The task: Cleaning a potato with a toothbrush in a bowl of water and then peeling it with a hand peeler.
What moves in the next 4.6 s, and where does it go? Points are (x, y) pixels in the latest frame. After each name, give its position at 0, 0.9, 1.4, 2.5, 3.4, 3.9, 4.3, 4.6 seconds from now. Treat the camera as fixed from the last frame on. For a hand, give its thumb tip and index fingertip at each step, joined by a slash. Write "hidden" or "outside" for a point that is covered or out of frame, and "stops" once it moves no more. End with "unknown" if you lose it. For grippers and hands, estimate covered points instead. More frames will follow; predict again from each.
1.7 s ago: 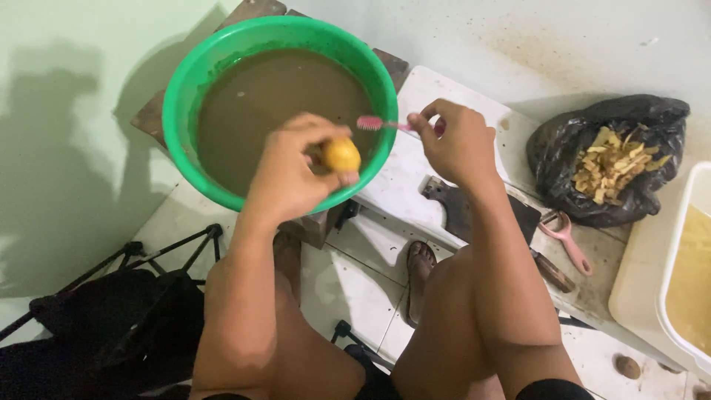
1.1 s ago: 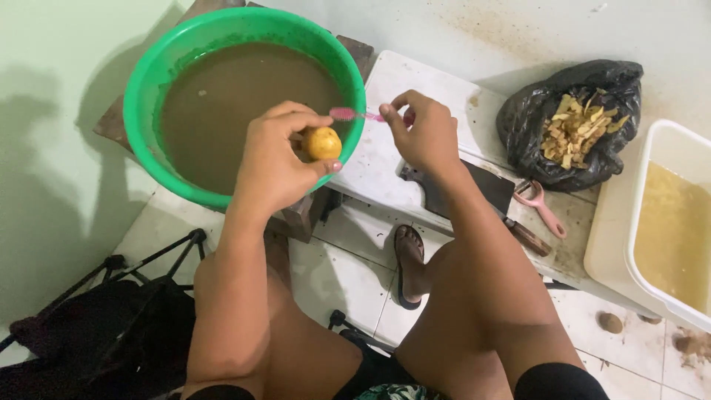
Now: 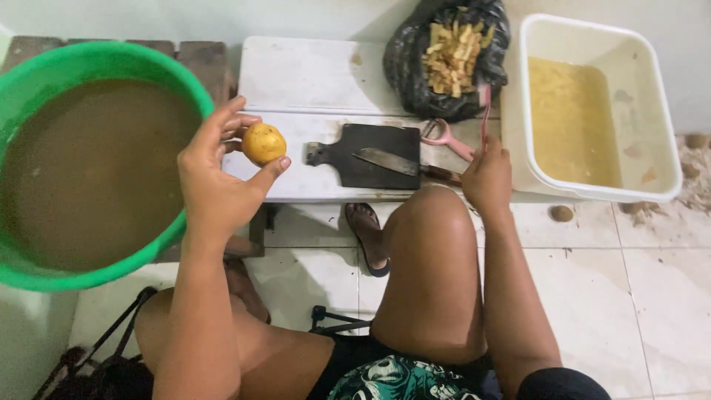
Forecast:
yellow potato: (264, 143) (374, 142) (409, 77) (361, 95) (357, 105) (346, 113) (352, 116) (342, 116)
pink toothbrush: (485, 117) (457, 135) stops
pink hand peeler: (446, 138) (446, 138) (446, 138) (446, 138) (421, 127) (423, 164) (437, 151) (439, 138)
wooden-handled knife: (411, 167) (411, 167) (411, 167) (411, 167) (411, 167) (392, 157) (415, 131) (418, 124)
left hand: (284, 159)/(245, 101) (390, 141)/(363, 124) (423, 74)/(397, 54) (350, 73)/(359, 88) (342, 83)/(362, 94) (336, 92)/(345, 99) (338, 95)/(354, 103) (327, 96)/(346, 105)
right hand: (482, 156)/(485, 138) (462, 182)/(474, 164) (451, 194)/(457, 180) (426, 161)/(429, 145) (430, 142)/(433, 138) (423, 173)/(421, 160) (441, 161)/(444, 151) (436, 151)/(441, 139)

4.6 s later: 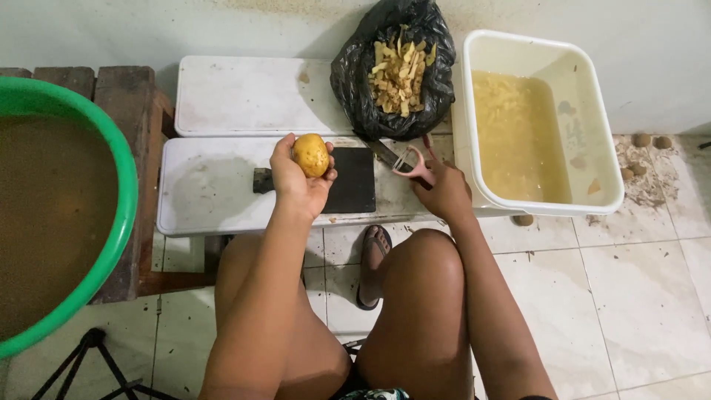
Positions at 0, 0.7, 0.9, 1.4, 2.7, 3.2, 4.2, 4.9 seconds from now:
yellow potato: (311, 154) (312, 150) (318, 149) (321, 147) (325, 148) (332, 151) (320, 143) (328, 142)
pink hand peeler: (418, 169) (360, 167) (361, 169) (349, 173) (347, 169) (344, 166) (349, 169) (345, 163)
wooden-handled knife: (394, 161) (399, 181) stops
left hand: (293, 134)/(315, 141) (287, 121)/(316, 122) (308, 122)/(316, 128) (304, 130)/(314, 139) (306, 143)/(317, 149) (313, 148)/(327, 150) (291, 128)/(318, 133) (303, 133)/(317, 138)
right hand: (416, 184)/(421, 170) (364, 178)/(366, 175) (366, 179)/(371, 163) (349, 184)/(349, 173) (349, 179)/(346, 179) (342, 172)/(339, 172) (347, 174)/(350, 169) (345, 173)/(343, 173)

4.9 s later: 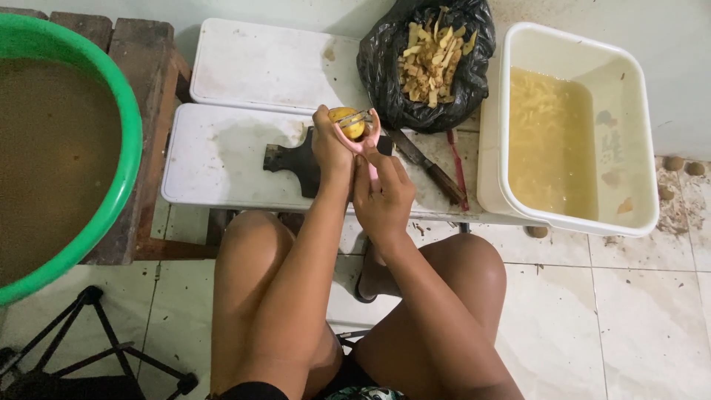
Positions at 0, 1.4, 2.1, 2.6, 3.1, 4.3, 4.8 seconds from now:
yellow potato: (348, 122) (357, 112) (360, 111) (359, 112) (365, 114) (371, 110) (370, 135)
pink hand peeler: (366, 146) (374, 138) (376, 135) (373, 137) (376, 138) (385, 136) (385, 121)
left hand: (323, 109)/(337, 117) (335, 94)/(358, 97) (334, 103)/(347, 101) (342, 90)/(368, 101) (340, 99)/(354, 114) (348, 100)/(356, 118) (357, 115)/(355, 133)
right hand: (364, 157)/(362, 157) (371, 149)/(371, 149) (374, 145)/(374, 144) (370, 148)/(369, 140) (374, 148)/(372, 142) (382, 147)/(378, 141) (391, 135)/(386, 131)

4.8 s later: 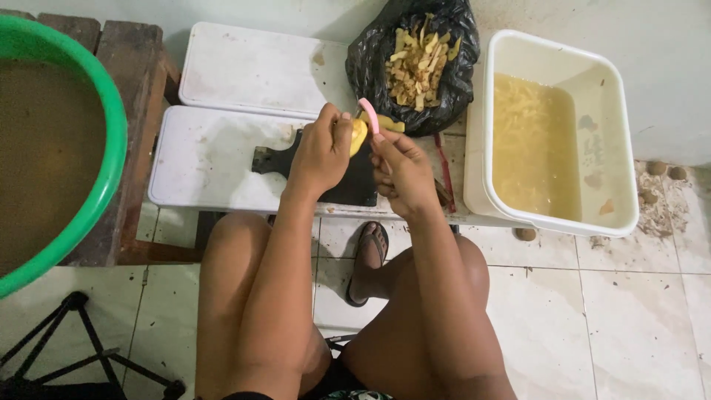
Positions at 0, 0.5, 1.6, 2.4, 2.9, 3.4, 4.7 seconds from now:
yellow potato: (357, 136) (343, 133) (333, 131) (307, 119) (327, 120) (327, 123) (335, 128)
pink hand peeler: (372, 122) (371, 148) (383, 144) (362, 155) (350, 156) (350, 154) (355, 148)
left hand: (344, 115)/(343, 133) (330, 109)/(341, 132) (306, 121)/(329, 116) (283, 102)/(320, 118) (303, 103)/(336, 120) (303, 107)/(332, 120) (316, 117)/(343, 129)
right hand: (378, 136)/(373, 132) (375, 158)/(374, 154) (359, 154)/(379, 142) (359, 165)/(362, 159) (347, 164)/(345, 163) (345, 162)/(345, 160) (347, 157)/(348, 155)

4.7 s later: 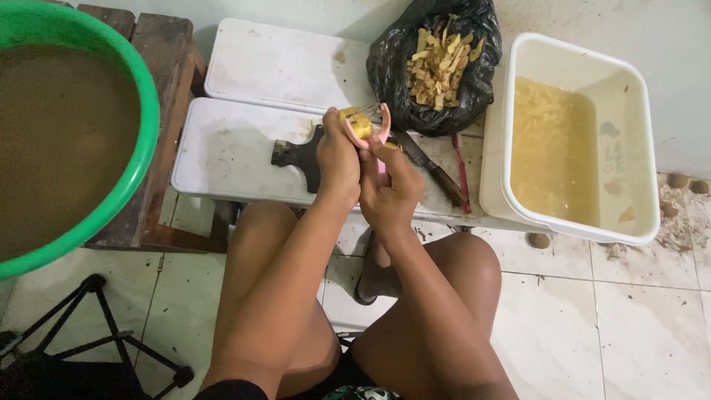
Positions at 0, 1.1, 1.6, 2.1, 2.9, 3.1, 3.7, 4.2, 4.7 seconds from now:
pink hand peeler: (374, 142) (379, 139) (384, 139) (371, 139) (377, 119) (382, 124) (367, 155) (365, 154) (371, 148)
left hand: (338, 111)/(363, 125) (327, 96)/(344, 99) (347, 101)/(363, 111) (332, 103)/(361, 110) (349, 108)/(356, 132) (341, 108)/(360, 120) (339, 116)/(361, 117) (344, 113)/(366, 119) (335, 106)/(358, 118)
right hand: (367, 151)/(367, 149) (374, 150)/(372, 148) (382, 151)/(379, 148) (364, 146)/(363, 140) (383, 130)/(377, 133) (386, 134)/(382, 137) (364, 163)/(361, 160) stops

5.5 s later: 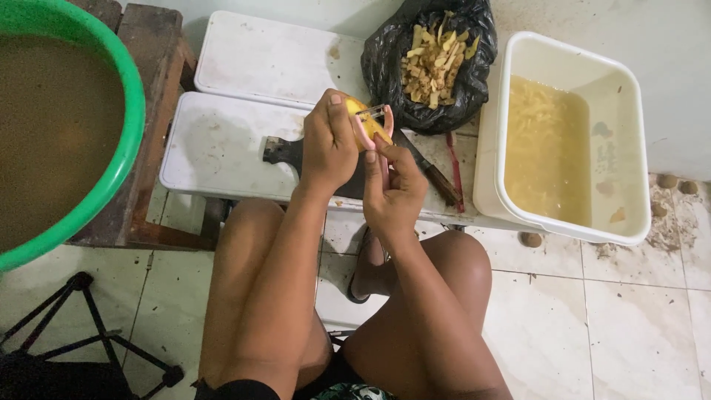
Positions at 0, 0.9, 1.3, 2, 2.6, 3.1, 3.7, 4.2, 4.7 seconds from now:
yellow potato: (359, 117) (356, 116) (345, 122) (339, 116) (343, 116) (354, 113) (358, 111) (364, 101) (365, 108)
pink hand peeler: (378, 142) (365, 130) (375, 123) (368, 150) (367, 146) (374, 140) (371, 131) (381, 114) (390, 128)
left hand: (332, 98)/(356, 117) (336, 101)/(345, 128) (326, 97)/(346, 113) (317, 94)/(336, 107) (324, 94)/(343, 105) (334, 95)/(350, 109) (339, 97)/(348, 106) (370, 109)/(363, 93) (367, 118)/(368, 108)
right hand: (376, 153)/(373, 143) (367, 137)/(364, 130) (380, 133)/(376, 132) (364, 160)/(361, 150) (363, 156)/(360, 150) (369, 149)/(365, 149) (373, 142)/(367, 136) (391, 131)/(385, 133) (392, 121)/(384, 129)

